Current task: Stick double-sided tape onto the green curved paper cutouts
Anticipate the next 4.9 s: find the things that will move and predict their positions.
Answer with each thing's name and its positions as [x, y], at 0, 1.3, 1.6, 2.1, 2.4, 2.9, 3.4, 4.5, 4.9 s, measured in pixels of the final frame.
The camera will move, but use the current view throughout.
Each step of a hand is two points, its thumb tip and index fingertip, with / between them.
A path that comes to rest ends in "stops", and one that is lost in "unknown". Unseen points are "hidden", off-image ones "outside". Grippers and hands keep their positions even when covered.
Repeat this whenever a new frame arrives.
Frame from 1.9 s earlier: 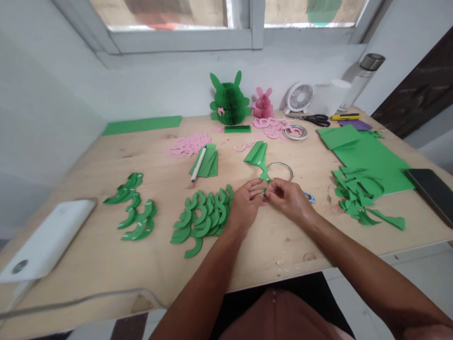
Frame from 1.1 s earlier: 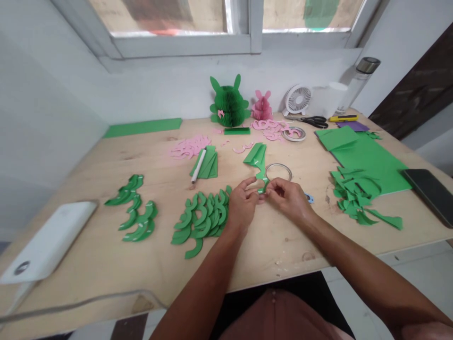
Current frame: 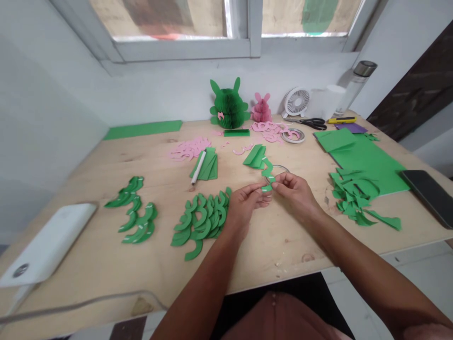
green curved paper cutout: [268, 177] [272, 179] [272, 180] [275, 187] [279, 194] [281, 196] [279, 198] [284, 192] [285, 190]
left hand: [265, 189]/[266, 187] [270, 194]/[268, 198] [272, 195]/[271, 198] [273, 198]/[274, 201] [275, 202]/[273, 206] [275, 208]/[280, 208] [285, 212]/[280, 198] [281, 205]/[281, 190] [279, 203]/[283, 191]
right hand: [271, 184]/[275, 184] [272, 184]/[275, 188] [271, 186]/[276, 190] [277, 178]/[278, 187] [282, 176]/[281, 183] [281, 178]/[281, 184] [281, 177]/[282, 181] [292, 169]/[292, 175] [291, 169]/[292, 174]

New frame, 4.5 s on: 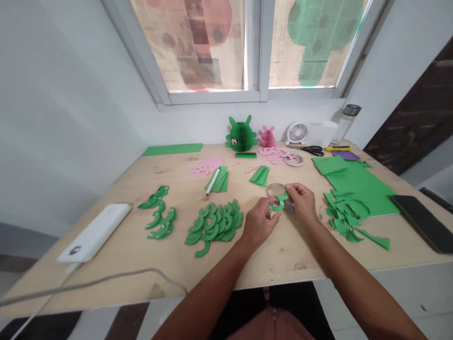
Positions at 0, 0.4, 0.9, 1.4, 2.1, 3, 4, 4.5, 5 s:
green curved paper cutout: [279, 203] [280, 202] [275, 196] [271, 194] [160, 225] [167, 224] stops
green curved paper cutout: hidden hidden hidden hidden hidden hidden [267, 204] [272, 198] [274, 211]
left hand: [277, 215]/[278, 202] [275, 214]/[279, 204] [274, 211]/[275, 204] [272, 207]/[271, 202] [160, 236]/[160, 231] [211, 229]/[212, 227] [261, 218]/[264, 215] [273, 207]/[273, 194] [267, 209]/[269, 211]
right hand: [285, 185]/[286, 190] [285, 185]/[287, 190] [284, 185]/[281, 194] [281, 188]/[277, 194] [277, 191]/[274, 194] [275, 192]/[273, 195] [272, 194]/[270, 202] [274, 194]/[275, 202] [270, 201]/[272, 209]

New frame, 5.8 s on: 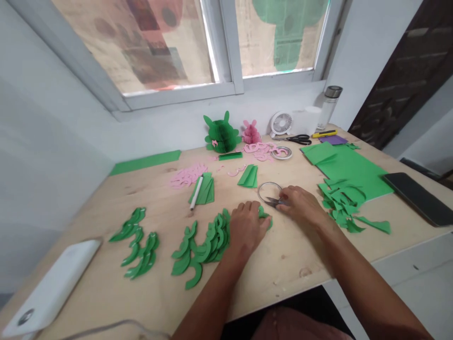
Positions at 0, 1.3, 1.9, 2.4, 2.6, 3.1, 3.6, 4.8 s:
thin roll of double-sided tape: [270, 192] [269, 186] [266, 183] [268, 184] [269, 185] stops
small blue-handled thread snips: [276, 202] [297, 184] [287, 188] [285, 186] [286, 185] [284, 185] stops
left hand: [267, 218]/[260, 208] [271, 197]/[272, 200] [265, 188]/[265, 180] stops
right hand: [280, 206]/[281, 200] [293, 178]/[292, 176] [285, 184]/[280, 182] [282, 187]/[277, 184] [281, 186]/[277, 183] [282, 183]/[276, 185] [283, 184]/[277, 188] [280, 187]/[277, 187]

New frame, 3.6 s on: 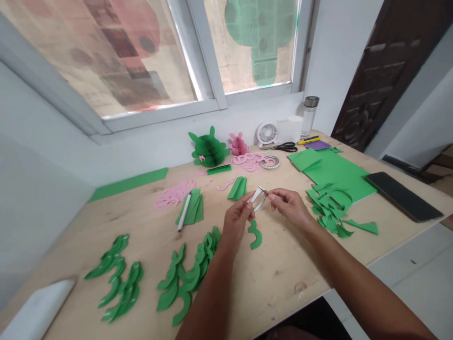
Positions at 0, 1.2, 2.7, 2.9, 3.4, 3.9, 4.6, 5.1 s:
small blue-handled thread snips: [270, 195] [268, 195] [268, 194] [268, 194] [268, 194] [268, 194] [278, 189] [271, 198]
right hand: [269, 196]/[265, 200] [267, 199]/[265, 198] [266, 200]/[262, 198] [266, 199]/[263, 197] [267, 199]/[263, 197] [267, 200]/[263, 198] [274, 193]/[273, 188] [267, 202]/[266, 194]

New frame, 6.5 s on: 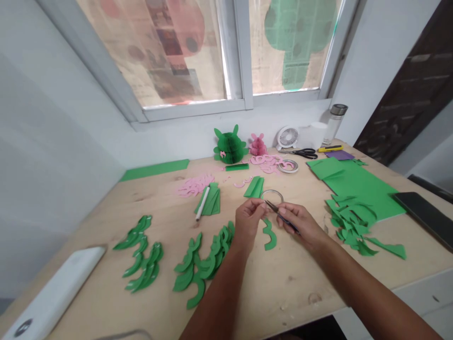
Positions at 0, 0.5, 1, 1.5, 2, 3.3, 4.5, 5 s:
left hand: [267, 205]/[266, 206] [259, 200]/[258, 201] [258, 201]/[254, 193] [256, 200]/[255, 198] [260, 203]/[256, 194] [264, 211]/[267, 194] [263, 210]/[259, 194] [263, 210]/[258, 194]
right hand: [279, 209]/[275, 217] [277, 213]/[276, 206] [276, 216]/[274, 207] [276, 217]/[273, 207] [276, 217]/[273, 208] [275, 219]/[273, 210] [274, 219]/[273, 212] [273, 220]/[273, 214]

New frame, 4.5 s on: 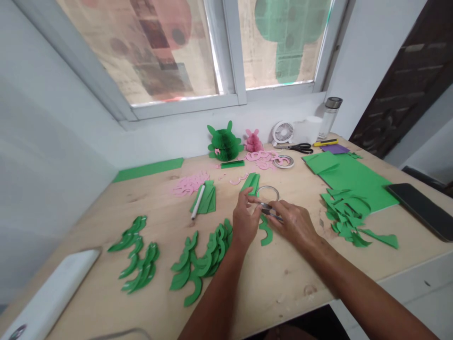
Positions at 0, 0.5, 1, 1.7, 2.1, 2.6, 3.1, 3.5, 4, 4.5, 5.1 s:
small blue-handled thread snips: [270, 211] [270, 212] [270, 213] [269, 212] [269, 211] [269, 212] [270, 212] [269, 212] [268, 212] [268, 211] [283, 199]
right hand: [270, 215]/[269, 208] [269, 216]/[268, 210] [269, 216]/[268, 209] [269, 216]/[268, 209] [269, 216]/[268, 208] [270, 217]/[269, 211] [270, 217]/[268, 210] [270, 216]/[269, 210] [270, 216]/[269, 210] [270, 215]/[269, 208] [284, 205]/[284, 198]

